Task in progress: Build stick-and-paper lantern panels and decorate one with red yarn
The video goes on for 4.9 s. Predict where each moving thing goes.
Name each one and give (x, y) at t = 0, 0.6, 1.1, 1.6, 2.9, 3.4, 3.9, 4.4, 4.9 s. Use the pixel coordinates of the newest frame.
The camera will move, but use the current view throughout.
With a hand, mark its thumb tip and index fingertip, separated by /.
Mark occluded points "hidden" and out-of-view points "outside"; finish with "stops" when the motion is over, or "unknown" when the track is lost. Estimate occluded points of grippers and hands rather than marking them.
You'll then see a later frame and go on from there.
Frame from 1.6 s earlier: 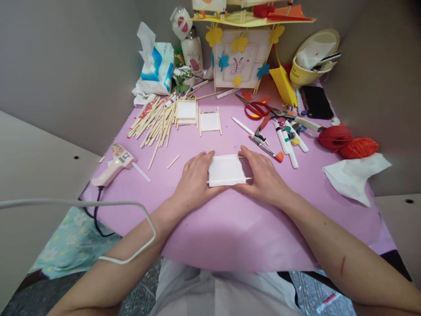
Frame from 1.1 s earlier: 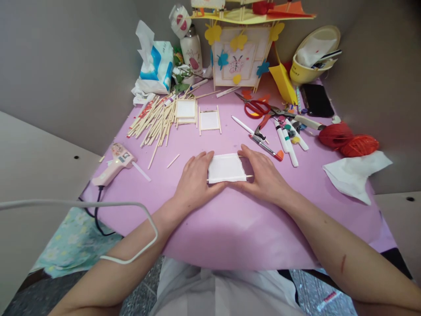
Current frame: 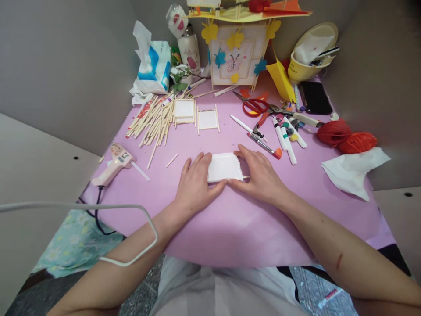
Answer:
left hand: (222, 180)/(214, 155) (220, 179)/(215, 156) (216, 176)/(213, 155) (212, 174)/(214, 156) (218, 175)/(216, 157) (220, 175)/(215, 156) (210, 176)/(214, 156) (210, 176)/(214, 157) (221, 175)/(219, 154)
right hand: (230, 181)/(236, 145) (232, 179)/(234, 148) (236, 175)/(234, 148) (236, 172)/(233, 148) (233, 174)/(233, 150) (230, 174)/(233, 151) (237, 172)/(234, 152) (236, 173)/(233, 153) (240, 174)/(235, 152)

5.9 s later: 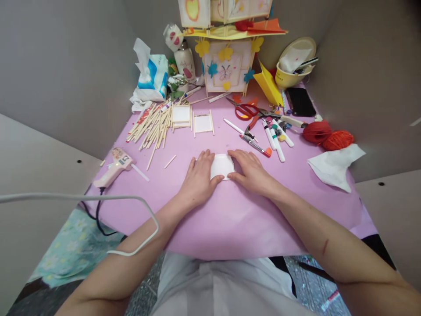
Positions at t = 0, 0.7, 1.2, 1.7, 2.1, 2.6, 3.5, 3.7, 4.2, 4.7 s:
white paper panel with two sticks: (221, 167) (218, 168) (216, 166) (216, 167) (216, 167) (217, 168) (218, 170) (217, 171) (212, 171) (230, 182)
left hand: (220, 175)/(216, 155) (211, 186)/(216, 179) (210, 193)/(218, 178) (208, 192)/(217, 181) (202, 189)/(212, 180) (201, 190)/(212, 181) (198, 188)/(201, 176) (197, 186)/(199, 182) (203, 190)/(205, 190) (260, 216)/(259, 193)
right hand: (230, 173)/(228, 153) (231, 179)/(224, 173) (226, 185)/(221, 180) (229, 183)/(227, 182) (236, 178)/(235, 181) (235, 180)/(235, 183) (243, 172)/(241, 168) (240, 182)/(241, 177) (245, 170)/(243, 164) (248, 168)/(244, 164)

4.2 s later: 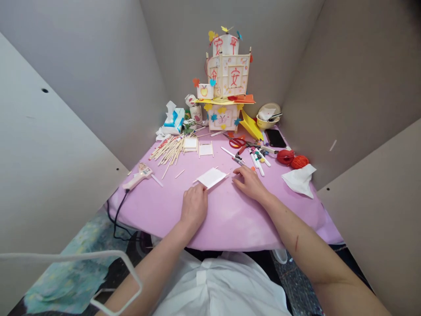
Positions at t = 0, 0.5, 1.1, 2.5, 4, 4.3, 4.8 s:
white paper panel with two sticks: (211, 178) (224, 187) (224, 189) (215, 175) stops
pink hot glue gun: (140, 176) (140, 176) (140, 176) (160, 170) (211, 184) stops
left hand: (204, 191)/(206, 192) (243, 206)/(243, 191) (208, 178)/(215, 174) (169, 178)/(168, 180) (217, 186)/(215, 197) stops
right hand: (235, 180)/(233, 175) (237, 178)/(234, 176) (241, 194)/(244, 196) (235, 176)/(231, 176) (235, 178)/(231, 181) stops

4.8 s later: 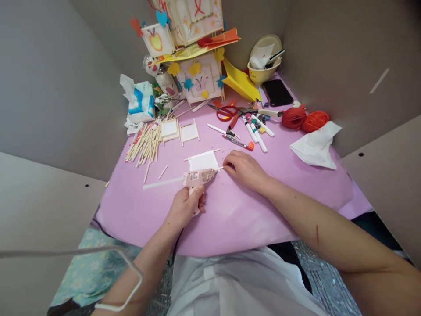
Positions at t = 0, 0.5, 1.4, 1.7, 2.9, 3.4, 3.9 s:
pink hot glue gun: (197, 182) (194, 182) (186, 187) (183, 187) (169, 192) (171, 193) (167, 195)
left hand: (204, 186)/(204, 198) (201, 187)/(202, 198) (194, 190)/(193, 201) (192, 191)/(191, 203) (180, 196)/(178, 211) (179, 197)/(177, 211) (176, 198)/(175, 213)

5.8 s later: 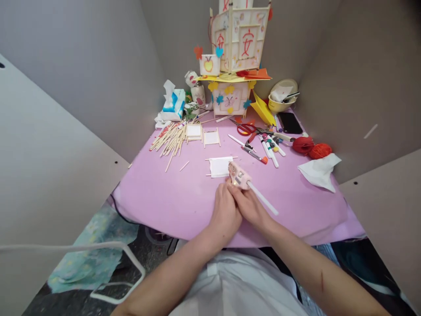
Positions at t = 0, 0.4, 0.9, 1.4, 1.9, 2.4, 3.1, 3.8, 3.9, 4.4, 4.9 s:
pink hot glue gun: (238, 177) (235, 178) (230, 178) (230, 178) (230, 179) (229, 180) (236, 178) (175, 159) (152, 160) (144, 173) (144, 173)
right hand: (230, 184)/(224, 179) (228, 180)/(223, 186) (224, 178)/(220, 186) (223, 178)/(221, 188) (223, 179)/(221, 189) (221, 181)/(221, 192) (228, 178)/(224, 184) (212, 196)/(213, 176) (223, 186)/(222, 174) (239, 169)/(235, 166) (239, 168)/(235, 169)

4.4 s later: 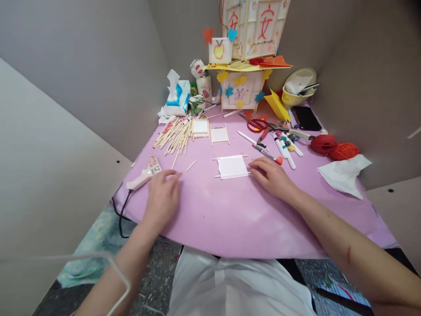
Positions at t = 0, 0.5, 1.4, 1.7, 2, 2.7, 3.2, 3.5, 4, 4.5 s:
left hand: (176, 181)/(179, 173) (213, 181)/(222, 172) (214, 182)/(223, 175) (217, 177)/(221, 173) (221, 174)/(221, 172) (219, 171)/(219, 171) (220, 172)/(219, 172) (220, 173)/(220, 173) (227, 175)/(221, 152) (233, 176)/(226, 151)
right hand: (253, 170)/(248, 167) (252, 170)/(247, 171) (252, 171)/(249, 171) (253, 170)/(250, 172) (253, 169)/(250, 171) (240, 173)/(239, 142) stops

